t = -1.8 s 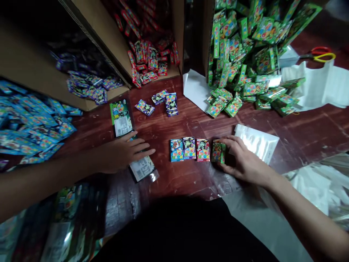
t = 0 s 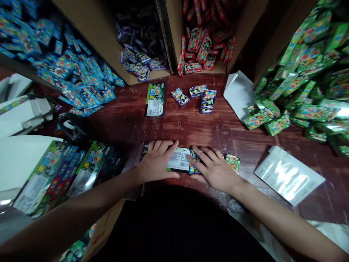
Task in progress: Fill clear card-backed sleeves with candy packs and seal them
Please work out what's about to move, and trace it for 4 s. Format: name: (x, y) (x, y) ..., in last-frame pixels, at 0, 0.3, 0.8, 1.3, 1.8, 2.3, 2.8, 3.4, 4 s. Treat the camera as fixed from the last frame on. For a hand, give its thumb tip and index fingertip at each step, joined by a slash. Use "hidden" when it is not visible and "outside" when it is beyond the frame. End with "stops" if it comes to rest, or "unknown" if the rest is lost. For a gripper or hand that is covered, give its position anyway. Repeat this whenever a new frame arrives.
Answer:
green and black card-backed sleeve: (166, 158) (167, 159) (170, 157) (174, 157) (178, 157) (177, 156) (178, 157) (191, 153) (212, 164)
red candy pack: hidden (215, 168) (216, 163) (201, 163) (209, 160) (209, 161) (205, 163) hidden hidden
green candy pack: (233, 163) (227, 164) (218, 165) (210, 166) (223, 165) (221, 167) (217, 168) (222, 154) hidden
left hand: (178, 177)/(178, 143) (176, 174)/(181, 145) (180, 172)/(182, 144) (184, 175)/(189, 146) (189, 173)/(193, 145) (189, 172)/(192, 144) (190, 173)/(196, 146) (203, 168)/(206, 140) (209, 149)/(209, 133)
right hand: (194, 178)/(190, 157) (207, 181)/(203, 148) (206, 172)/(206, 148) (202, 179)/(200, 150) (214, 177)/(212, 154) (208, 176)/(210, 157) (212, 188)/(211, 154) (221, 170)/(217, 144) (226, 146)/(225, 138)

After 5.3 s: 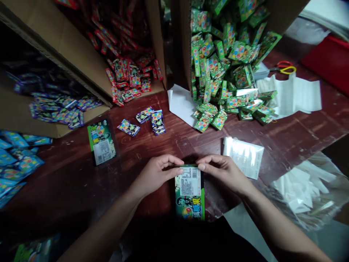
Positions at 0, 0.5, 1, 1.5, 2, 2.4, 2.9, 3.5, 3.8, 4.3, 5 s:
green and black card-backed sleeve: (190, 193) (220, 196) (218, 193) (218, 193) (215, 198) (211, 195) (209, 192) (201, 197) (204, 202) (199, 207) (178, 213)
glossy white sticker sheet: (243, 157) (240, 155) (239, 156) (241, 157) (237, 154) (231, 155) (231, 158) (239, 165) stops
left hand: (182, 169)/(182, 166) (229, 170)/(229, 170) (230, 167)/(231, 166) (231, 167)/(232, 166) (228, 167)/(229, 166) (222, 163)/(225, 149) (217, 161)/(219, 144) (200, 167)/(202, 164) (202, 170)/(201, 166) (196, 178)/(194, 163) (170, 205)/(164, 200)
right hand: (198, 167)/(196, 167) (236, 134)/(230, 130) (240, 137)/(237, 138) (235, 143)/(239, 122) (238, 140)/(260, 121) (231, 140)/(255, 115) (224, 142)/(246, 120) (220, 168)/(231, 123) (209, 168)/(217, 125) (203, 175)/(210, 152) (190, 181)/(215, 145)

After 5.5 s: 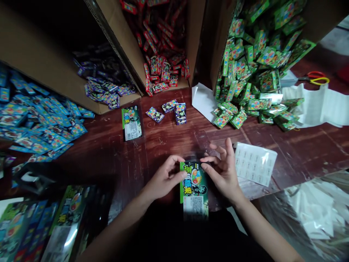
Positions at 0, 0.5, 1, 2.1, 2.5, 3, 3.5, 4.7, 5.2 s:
green and black card-backed sleeve: (195, 189) (195, 192) (194, 196) (192, 212) (185, 217) (21, 258) hidden hidden hidden
glossy white sticker sheet: (255, 164) (255, 164) (255, 164) (255, 164) (255, 164) (255, 164) (251, 161) (237, 152) (244, 147)
left hand: (186, 174)/(186, 164) (190, 162)/(190, 163) (190, 164)/(190, 166) (191, 183)/(191, 178) (186, 188)/(187, 181) outside/(32, 249) (169, 177)/(166, 159) (238, 136)/(232, 135) (248, 154)/(249, 150)
right hand: (205, 166)/(229, 140) (205, 164)/(230, 134) (202, 170)/(217, 133) (198, 184)/(187, 155) (197, 186)/(185, 173) (54, 192)/(47, 171) (252, 151)/(254, 133) (265, 141)/(260, 143) (264, 140)/(263, 143)

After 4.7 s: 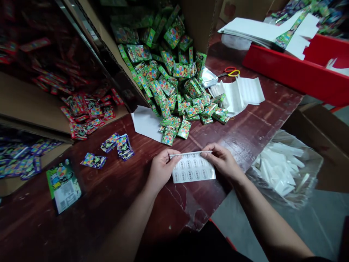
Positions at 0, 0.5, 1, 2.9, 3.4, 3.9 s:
green and black card-backed sleeve: (64, 186) (64, 186) (64, 186) (97, 208) (124, 238) (134, 207)
glossy white sticker sheet: (193, 167) (201, 155) (199, 155) (202, 158) stops
left hand: (182, 156)/(179, 155) (199, 167)/(200, 163) (198, 170)/(202, 161) unknown
right hand: (203, 154)/(204, 154) (209, 145)/(212, 146) (211, 161)/(207, 152) (73, 208)/(76, 181) (110, 230)/(120, 225) (115, 214)/(127, 209)

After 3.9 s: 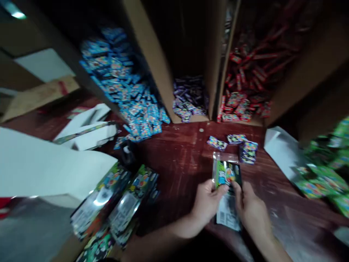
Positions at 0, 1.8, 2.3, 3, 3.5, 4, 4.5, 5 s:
green and black card-backed sleeve: (228, 193) (215, 189) (215, 189) (215, 189) (215, 189) (215, 189) (223, 221) (234, 226)
purple candy pack: hidden hidden (269, 180) (296, 210) (295, 210) outside outside outside
purple candy pack: hidden hidden (271, 173) (277, 179) (281, 179) stops
bunch of blue candy packs: hidden hidden (147, 115) (252, 175) (258, 178) (250, 178) stops
blue candy pack: hidden hidden hidden (247, 198) (252, 201) (292, 248) (297, 260) outside
left hand: (227, 188)/(225, 187) (156, 109)/(150, 100) (166, 109)/(149, 98) (266, 176)/(256, 153) (269, 189)/(277, 161) outside/(304, 234) (233, 248)/(253, 225) (252, 261)/(269, 230)

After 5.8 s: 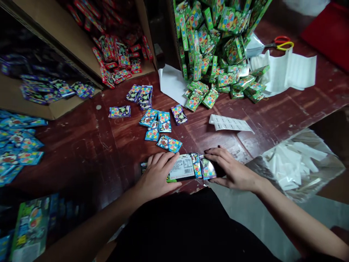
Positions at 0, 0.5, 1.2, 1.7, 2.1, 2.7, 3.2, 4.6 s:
green and black card-backed sleeve: (170, 168) (171, 171) (164, 170) (160, 170) (160, 170) (160, 170) (160, 170) (169, 168)
red candy pack: hidden hidden (100, 51) (149, 63) (159, 77) (175, 91) (203, 154) (197, 166)
red candy pack: hidden hidden hidden (154, 81) (172, 84) stops
green candy pack: hidden (189, 100) (187, 101) (191, 101) (201, 122) (217, 154) (216, 154) (205, 168)
left hand: (180, 183)/(181, 155) (179, 179)/(178, 155) (123, 44)/(94, 21) (155, 64)/(145, 48) (171, 95)/(169, 74) (182, 107)/(183, 88) (204, 162)/(210, 135) (176, 178)/(182, 155)
right hand: (209, 183)/(202, 156) (197, 180)/(188, 159) (191, 107)/(191, 91) (191, 99)/(196, 84) (225, 153)/(220, 144) (227, 164)/(213, 143) (218, 164)/(221, 133) (201, 179)/(196, 152)

